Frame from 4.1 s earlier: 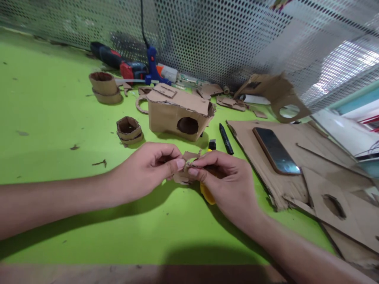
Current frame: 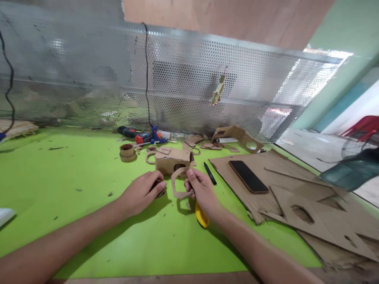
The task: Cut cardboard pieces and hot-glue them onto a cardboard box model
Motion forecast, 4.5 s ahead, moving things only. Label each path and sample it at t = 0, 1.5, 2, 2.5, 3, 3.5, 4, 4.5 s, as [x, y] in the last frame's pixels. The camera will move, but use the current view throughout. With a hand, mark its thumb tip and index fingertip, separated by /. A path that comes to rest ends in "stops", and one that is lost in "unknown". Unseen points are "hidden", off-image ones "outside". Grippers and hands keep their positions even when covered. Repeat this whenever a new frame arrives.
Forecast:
flat cardboard ring: [182, 183] [172, 188] [176, 185] [174, 180] [171, 180] [173, 181] [171, 183] [171, 180]
capped cardboard lens cylinder: [159, 188] [170, 191] [175, 186] [172, 180] [170, 181] [172, 182] [170, 185] [171, 181]
left hand: [166, 180]/[162, 185] [168, 189]/[165, 167] [173, 193]/[173, 167] [168, 180]/[170, 162] [165, 178]/[171, 167] [170, 190]/[174, 166] [171, 194]/[171, 165] [172, 186]/[172, 166]
right hand: [185, 168]/[185, 182] [173, 184]/[167, 180] [180, 177]/[176, 172] [179, 179]/[179, 165] [172, 192]/[178, 160] [174, 195]/[176, 162] [174, 198]/[175, 164] [172, 195]/[176, 164]

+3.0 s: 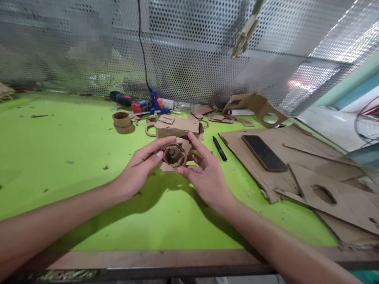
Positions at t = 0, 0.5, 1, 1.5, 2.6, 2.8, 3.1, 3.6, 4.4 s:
flat cardboard ring: [176, 155] [178, 156] [176, 158] [176, 154] [177, 162] [177, 159] [177, 161] [176, 154] [177, 155]
left hand: [168, 152]/[176, 139] [174, 166]/[179, 137] [176, 170]/[175, 138] [177, 161]/[177, 139] [179, 172]/[183, 145] [178, 170]/[176, 136] [180, 175]/[184, 143] [181, 171]/[177, 140] [183, 168]/[181, 149]
right hand: [177, 168]/[185, 131] [179, 171]/[182, 133] [179, 174]/[181, 135] [177, 172]/[182, 136] [176, 178]/[178, 139] [174, 178]/[176, 142] [173, 178]/[175, 145] [172, 172]/[179, 135] [177, 173]/[180, 138]

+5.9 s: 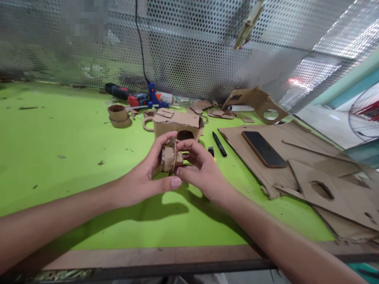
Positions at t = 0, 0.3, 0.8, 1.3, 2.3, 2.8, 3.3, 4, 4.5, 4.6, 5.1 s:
flat cardboard ring: [174, 156] [179, 145] [175, 142] [174, 146] [192, 147] [193, 143] [186, 148] [192, 137] [187, 137] [187, 137] [188, 134]
capped cardboard lens cylinder: [171, 159] [175, 149] [176, 147] [181, 148] [190, 144] [194, 144] [186, 149] [193, 137] stops
cardboard box camera model: [178, 126] [178, 126] [178, 126] [178, 126] [178, 126] [178, 126] [181, 132] [166, 126] [169, 131] [170, 132] [172, 134]
left hand: [180, 179]/[177, 133] [173, 155]/[170, 133] [177, 157]/[167, 143] [181, 171]/[176, 141] [171, 143]/[155, 112] [171, 150]/[162, 124] [176, 155]/[167, 125] [171, 147]/[158, 121] [172, 160]/[162, 128] [172, 160]/[162, 128] [170, 158]/[161, 132]
right hand: [174, 171]/[177, 151] [183, 155]/[184, 141] [183, 156]/[183, 141] [177, 158]/[182, 145] [200, 140]/[195, 137] [195, 142]/[197, 135] [190, 148]/[186, 141] [196, 148]/[198, 130] [190, 149]/[192, 132] [190, 148]/[192, 130] [190, 145]/[190, 133]

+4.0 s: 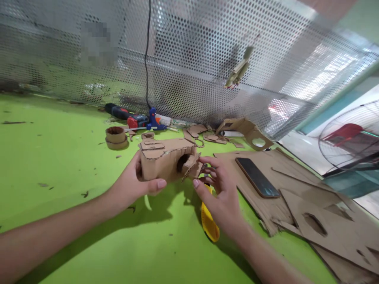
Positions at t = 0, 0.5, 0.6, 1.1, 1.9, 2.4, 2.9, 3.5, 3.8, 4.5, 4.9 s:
flat cardboard ring: [191, 167] [186, 167] [186, 167] [188, 165] [185, 166] [181, 162] [185, 168] [183, 172] [178, 178] stops
capped cardboard lens cylinder: [192, 167] [191, 169] [192, 170] [192, 169] [190, 168] [184, 160] [187, 168] [184, 176] [179, 182] stops
cardboard box camera model: [168, 159] [170, 165] [170, 166] [172, 168] [172, 171] [169, 163] [172, 168] [168, 171] [166, 165] stops
left hand: [170, 179]/[156, 146] [170, 192]/[160, 154] [170, 192]/[160, 154] [168, 191]/[159, 158] [166, 180]/[160, 158] [153, 157]/[159, 156] [156, 162]/[162, 161] [162, 173]/[156, 151] [162, 174]/[154, 145] [163, 175]/[156, 139] [164, 185]/[172, 178]
right hand: [195, 178]/[197, 161] [189, 179]/[191, 162] [189, 178]/[192, 161] [189, 176]/[190, 165] [190, 176]/[186, 160] [197, 168]/[202, 149] [191, 173]/[193, 154] [184, 185]/[195, 154] [189, 181]/[199, 153] [183, 189]/[191, 154] [181, 188]/[179, 180]

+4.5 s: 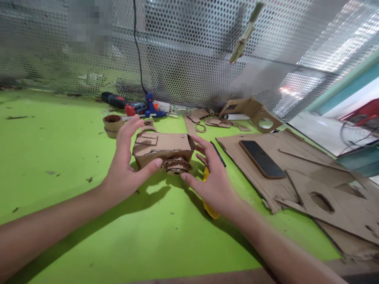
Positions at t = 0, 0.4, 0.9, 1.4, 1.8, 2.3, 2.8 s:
flat cardboard ring: [176, 163] [175, 163] [177, 162] [168, 168] [165, 183] [165, 184] [167, 191]
capped cardboard lens cylinder: [176, 166] [176, 167] [179, 169] [167, 175] [169, 181] [167, 186] [167, 189]
left hand: [161, 159]/[150, 122] [164, 168]/[171, 161] [166, 170]/[172, 163] [159, 162]/[161, 165] [166, 207]/[170, 172] [164, 196]/[188, 185] [163, 198]/[184, 177]
right hand: [183, 172]/[190, 137] [181, 170]/[179, 163] [191, 166]/[182, 161] [175, 185]/[167, 179] [183, 184]/[172, 181] [163, 203]/[167, 175] [171, 205]/[176, 174]

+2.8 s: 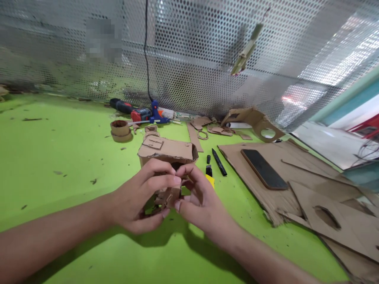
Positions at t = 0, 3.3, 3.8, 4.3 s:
capped cardboard lens cylinder: [168, 195] [174, 177] [175, 174] [175, 152]
cardboard box camera model: [168, 155] [166, 153] [161, 150] hidden
left hand: [164, 204]/[184, 183] [162, 156]/[148, 123] [156, 146]/[146, 127] unknown

